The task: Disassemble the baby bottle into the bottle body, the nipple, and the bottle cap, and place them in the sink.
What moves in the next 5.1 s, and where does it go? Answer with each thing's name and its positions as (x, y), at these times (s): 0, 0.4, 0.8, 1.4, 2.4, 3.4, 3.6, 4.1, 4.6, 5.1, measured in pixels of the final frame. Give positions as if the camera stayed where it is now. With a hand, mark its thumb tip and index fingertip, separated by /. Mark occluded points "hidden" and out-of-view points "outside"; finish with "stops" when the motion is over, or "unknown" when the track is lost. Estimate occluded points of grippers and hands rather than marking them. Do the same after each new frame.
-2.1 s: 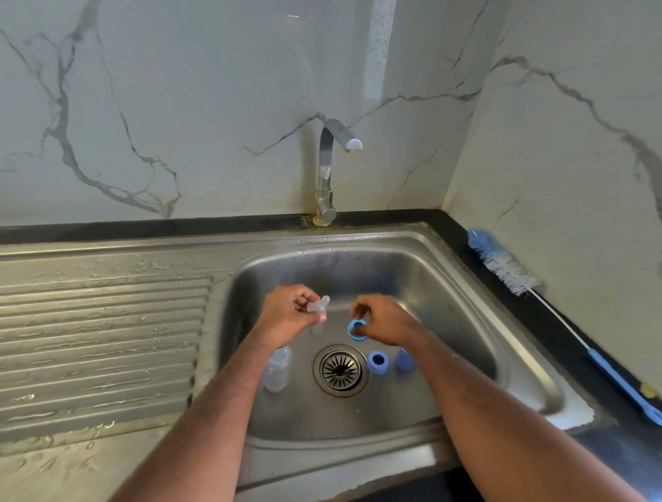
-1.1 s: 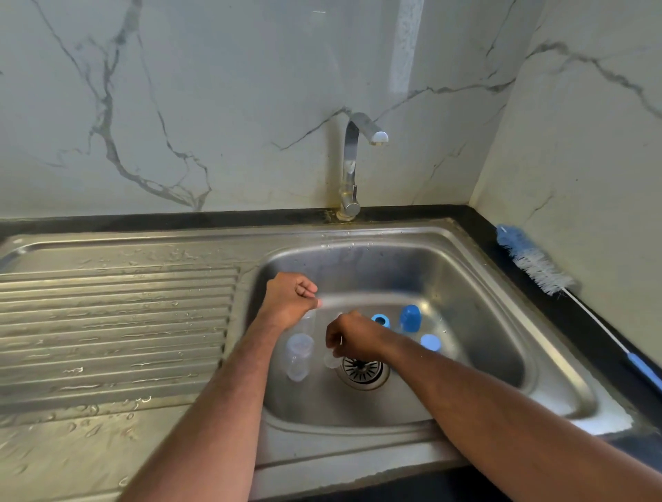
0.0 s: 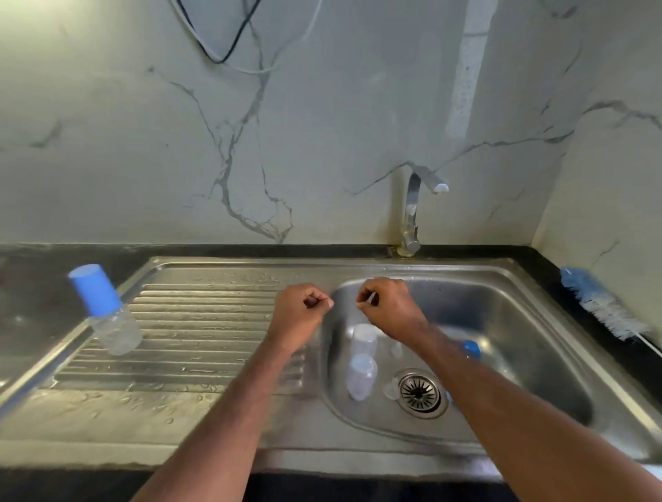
clear baby bottle body: (117, 330) (117, 330) (117, 330) (140, 319) (395, 324) (411, 333) (410, 341) (409, 346) (405, 332) (399, 327)
light blue bottle cap: (93, 287) (93, 287) (93, 287) (142, 268) (440, 326) (487, 378) (489, 394) (502, 417) stops
light blue screw ring: (104, 307) (104, 307) (104, 307) (144, 290) (418, 326) (433, 327) (427, 321) (425, 325) (428, 332) (422, 328)
clear silicone nipple: hidden hidden hidden hidden hidden (447, 318) (438, 309) (436, 313) (435, 318) (433, 323)
left hand: (327, 304)/(330, 305) (180, 341)/(183, 344) (53, 351)/(58, 352) (94, 323)/(98, 319) (419, 340)/(416, 317) (437, 346)/(431, 323) (434, 339)/(425, 318) (433, 342)/(425, 322) (432, 347)/(434, 323) (426, 342)/(421, 323)
right hand: (363, 304)/(360, 304) (220, 300)/(218, 293) (87, 308)/(114, 260) (119, 279)/(138, 253) (434, 310)/(434, 324) (488, 389)/(492, 365) (491, 413)/(492, 380) (512, 429)/(498, 387) (440, 321)/(441, 326) (419, 324)/(416, 318)

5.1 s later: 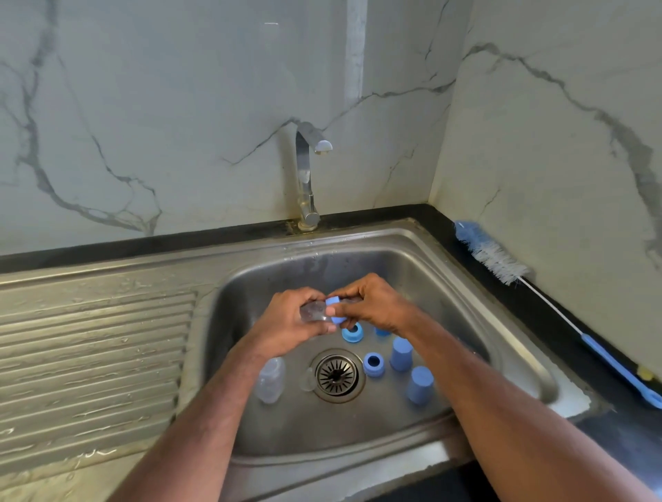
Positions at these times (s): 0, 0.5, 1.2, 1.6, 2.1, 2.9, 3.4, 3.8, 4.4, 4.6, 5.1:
clear baby bottle body: (311, 312) (302, 321) (295, 315) (291, 316) (291, 316) (282, 303) (285, 301) (284, 299) (289, 304) (293, 305) (288, 301)
light blue screw ring: (334, 309) (324, 317) (319, 313) (316, 313) (316, 313) (311, 294) (315, 294) (313, 290) (315, 298) (319, 300) (315, 292)
clear silicone nipple: (342, 305) (341, 312) (336, 310) (334, 307) (332, 301) (328, 291) (326, 294) (325, 293) hidden hidden hidden
left hand: (337, 328)/(330, 307) (323, 339)/(320, 321) (316, 334)/(313, 312) (314, 331)/(312, 308) (314, 330)/(313, 311) (313, 308)/(297, 287) (317, 304)/(302, 286) (312, 298)/(303, 288) (318, 308)/(307, 294) (321, 310)/(310, 295) (319, 303)/(305, 290)
right hand: (327, 309)/(325, 301) (325, 330)/(317, 308) (319, 323)/(315, 312) (317, 310)/(317, 299) (314, 310)/(314, 298) (318, 309)/(318, 286) (325, 297)/(331, 296) (324, 298)/(325, 291) (326, 302)/(323, 298) (326, 302)/(325, 294) (321, 291)/(321, 290)

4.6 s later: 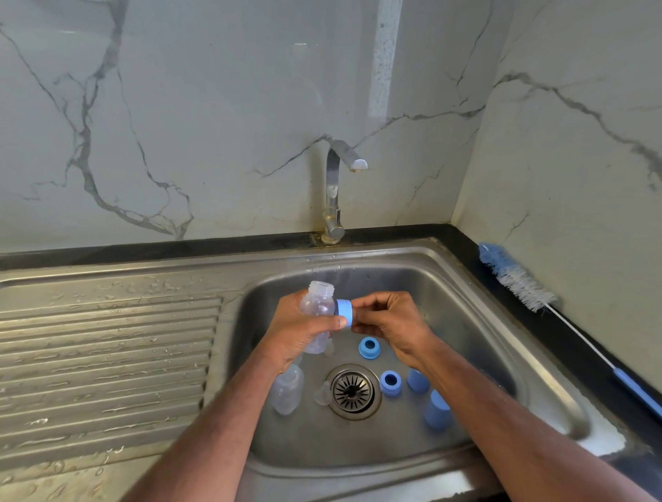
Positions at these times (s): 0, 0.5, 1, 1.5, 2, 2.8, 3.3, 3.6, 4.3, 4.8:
clear baby bottle body: (318, 317) (313, 313) (307, 313) (317, 326) (316, 326) (303, 314) (324, 312) (328, 300) (331, 340) (305, 402)
light blue screw ring: (344, 314) (341, 306) (356, 305) (389, 390) (397, 417) stops
clear silicone nipple: hidden hidden (336, 308) (344, 326) (346, 324) (359, 398) (351, 426) stops
left hand: (346, 324)/(335, 308) (344, 317)/(330, 303) (333, 319)/(321, 303) (340, 336)/(332, 320) (342, 335)/(333, 318) (315, 302)/(311, 298) (325, 313)/(313, 300) (323, 303)/(311, 302) (287, 335)/(298, 308) (286, 325)/(291, 314)
right hand: (350, 316)/(349, 308) (346, 305)/(346, 305) (359, 309)/(358, 296) (396, 405)/(386, 372) (392, 412)/(390, 385) (364, 401)/(357, 389) (345, 417)/(346, 402) (335, 333)/(348, 309) (335, 349)/(340, 319) (310, 414)/(304, 372)

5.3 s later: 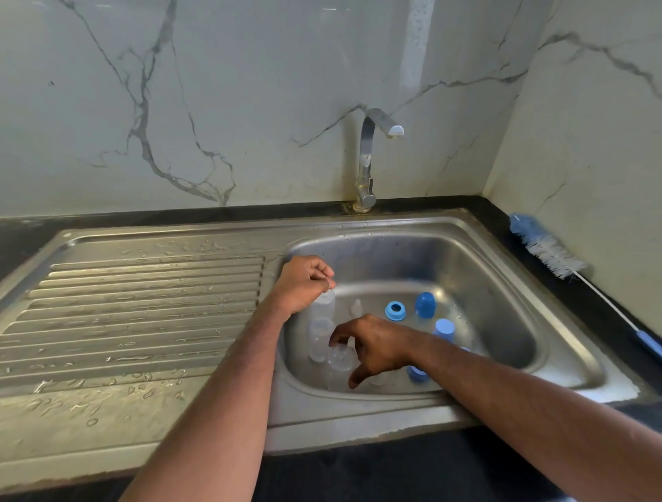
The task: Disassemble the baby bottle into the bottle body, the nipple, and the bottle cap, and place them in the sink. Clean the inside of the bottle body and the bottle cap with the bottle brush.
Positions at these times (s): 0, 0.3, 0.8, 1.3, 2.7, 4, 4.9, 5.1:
clear baby bottle body: (323, 305) (323, 305) (323, 305) (323, 305) (406, 251) (274, 221) (295, 229) (281, 231)
blue and white bottle brush: (586, 283) (586, 283) (586, 283) (586, 283) (617, 291) (410, 237) (390, 235) (375, 244)
left hand: (329, 287)/(329, 279) (330, 288)/(331, 279) (329, 285)/(332, 278) (303, 270)/(317, 263) (415, 268)/(407, 243) (263, 220)/(253, 212) (287, 216)/(282, 220) (271, 222)/(271, 219)
right hand: (347, 380)/(331, 340) (345, 378)/(331, 334) (338, 344)/(340, 319) (333, 303)/(328, 269) (567, 271)/(563, 263) (419, 247)/(423, 259) (410, 244)/(428, 240) (402, 254)/(413, 270)

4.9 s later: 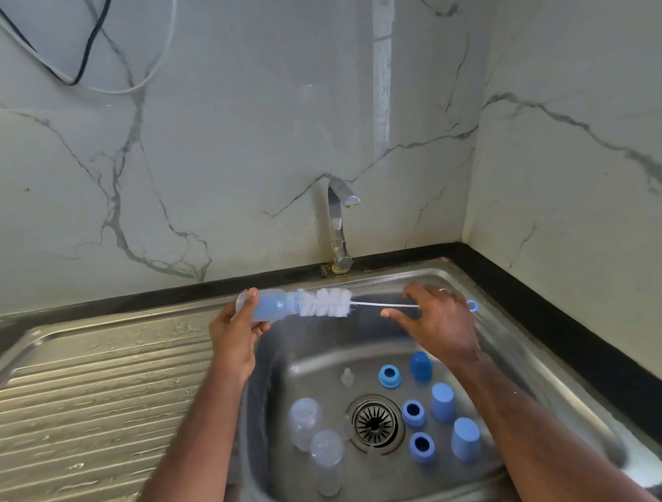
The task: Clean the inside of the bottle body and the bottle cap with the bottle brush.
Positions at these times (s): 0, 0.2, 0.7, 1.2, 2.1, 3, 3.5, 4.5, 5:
clear baby bottle body: (266, 305) (252, 308) (241, 304) (239, 300) (226, 313) (222, 299) (206, 305) (285, 299) (264, 299)
blue and white bottle brush: (362, 304) (347, 316) (337, 307) (335, 304) (318, 328) (317, 322) (338, 313) (327, 289) (334, 303)
left hand: (256, 293)/(253, 296) (240, 301)/(241, 298) (227, 295)/(225, 294) (228, 294)/(226, 291) (202, 290)/(211, 292) (202, 292)/(210, 289) (192, 303)/(194, 305) (279, 298)/(278, 298) (258, 295)/(262, 297)
right hand: (388, 308)/(407, 301) (380, 320)/(396, 335) (384, 310)/(380, 307) (386, 309)/(389, 310) (368, 341)/(377, 341) (368, 346)/(369, 348) (386, 319)/(396, 345) (367, 321)/(371, 335) (376, 330)/(382, 345)

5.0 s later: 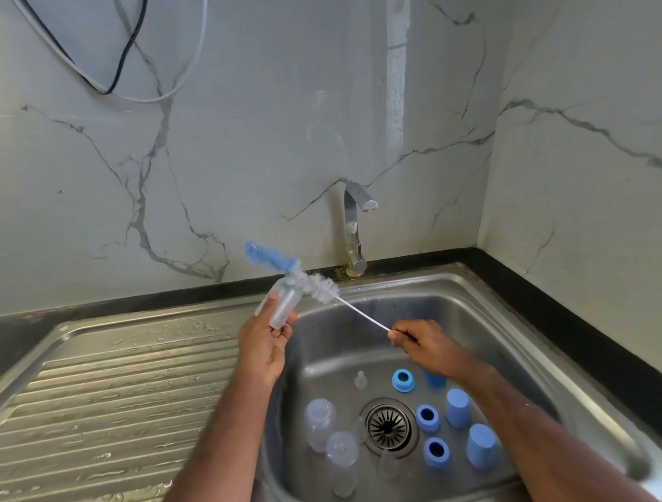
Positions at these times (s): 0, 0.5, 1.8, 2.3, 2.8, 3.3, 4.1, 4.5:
clear baby bottle body: (281, 300) (290, 300) (279, 292) (292, 300) (293, 297) (308, 305) (304, 307) (298, 298)
blue and white bottle brush: (350, 305) (350, 304) (338, 317) (350, 298) (342, 319) (350, 299) (349, 310) (342, 331)
left hand: (276, 295)/(280, 298) (280, 294)/(295, 296) (278, 301)/(287, 290) (289, 291)/(305, 291) (289, 299)/(300, 292) (306, 301)/(318, 295) (304, 296)/(315, 296) (299, 295)/(306, 296)
right hand: (391, 333)/(397, 348) (389, 334)/(394, 347) (386, 327)/(381, 331) (390, 320)/(387, 328) (387, 335)/(386, 347) (387, 326)/(385, 337) (388, 332)/(389, 345) (386, 344)/(385, 355)

